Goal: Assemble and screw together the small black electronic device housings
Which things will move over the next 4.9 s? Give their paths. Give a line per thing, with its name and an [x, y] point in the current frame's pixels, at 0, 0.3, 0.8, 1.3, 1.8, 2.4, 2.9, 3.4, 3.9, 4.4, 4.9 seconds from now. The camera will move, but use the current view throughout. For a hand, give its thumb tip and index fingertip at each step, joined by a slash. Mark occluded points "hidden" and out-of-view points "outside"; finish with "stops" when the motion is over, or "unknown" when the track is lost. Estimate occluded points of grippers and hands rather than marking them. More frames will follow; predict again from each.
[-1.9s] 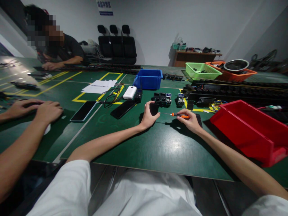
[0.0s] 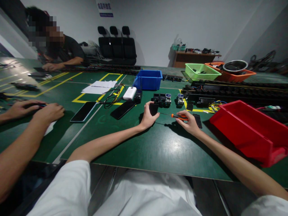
small black device housing: [153, 109] [154, 109] [154, 110] [154, 110] [154, 110] [153, 110] [155, 110] [157, 111] [160, 117] [163, 121] [165, 123]
left hand: [158, 113]/[154, 103] [159, 113]/[154, 103] [158, 114]/[154, 103] [159, 114]/[154, 104] [159, 114]/[155, 104] [159, 113]/[154, 103] [161, 114]/[155, 103] [162, 116]/[159, 104] [165, 123]/[164, 110] [167, 129]/[169, 114] [167, 131]/[172, 116]
right hand: [177, 119]/[177, 115] [178, 117]/[177, 116] [176, 118]/[174, 116] [175, 121]/[176, 119] [174, 121]/[173, 118] [175, 121]/[174, 118] [174, 121]/[175, 120] [173, 121]/[174, 120] [171, 122]/[169, 114] [169, 125]/[166, 117] [168, 128]/[168, 117]

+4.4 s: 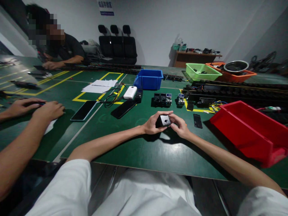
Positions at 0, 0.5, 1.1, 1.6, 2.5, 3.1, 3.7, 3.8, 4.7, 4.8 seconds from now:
left hand: [167, 129]/[170, 114] [168, 131]/[172, 116] [168, 131]/[171, 115] [167, 130]/[171, 115] [168, 129]/[170, 112] [168, 128]/[169, 111] [167, 123]/[167, 111] stops

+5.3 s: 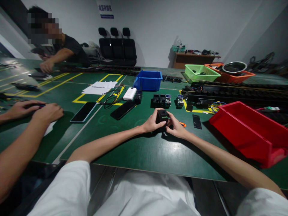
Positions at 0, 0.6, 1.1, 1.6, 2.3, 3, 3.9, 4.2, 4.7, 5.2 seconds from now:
small black device housing: [162, 117] [162, 117] [162, 117] [162, 117] [162, 117] [162, 117] [161, 116] [158, 113] [155, 110] [154, 109]
orange and black screwdriver: [176, 123] [176, 123] [176, 123] [176, 123] [176, 123] [176, 123] [176, 123] [173, 120] [174, 115] [172, 119]
left hand: [166, 123]/[164, 111] [166, 124]/[164, 111] [166, 124]/[165, 111] [166, 124]/[164, 111] [166, 123]/[164, 111] [166, 123]/[164, 111] [165, 121]/[162, 109] [163, 119]/[158, 105] [160, 115]/[155, 102] [160, 114]/[155, 103]
right hand: [165, 128]/[164, 112] [165, 128]/[164, 112] [165, 128]/[164, 112] [165, 128]/[164, 112] [165, 128]/[164, 112] [165, 128]/[164, 112] [167, 125]/[165, 113] [170, 121]/[169, 116] [174, 117]/[172, 116] [172, 120]/[168, 118]

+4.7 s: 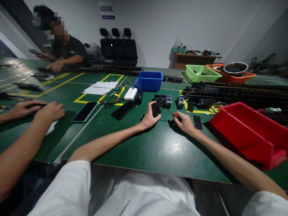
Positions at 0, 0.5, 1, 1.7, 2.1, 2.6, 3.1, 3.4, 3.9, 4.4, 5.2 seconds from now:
right hand: [175, 118]/[173, 116] [172, 121]/[169, 119] [171, 121]/[167, 118] [170, 122]/[167, 118] [170, 122]/[167, 118] [170, 122]/[170, 117] [172, 122]/[173, 120] stops

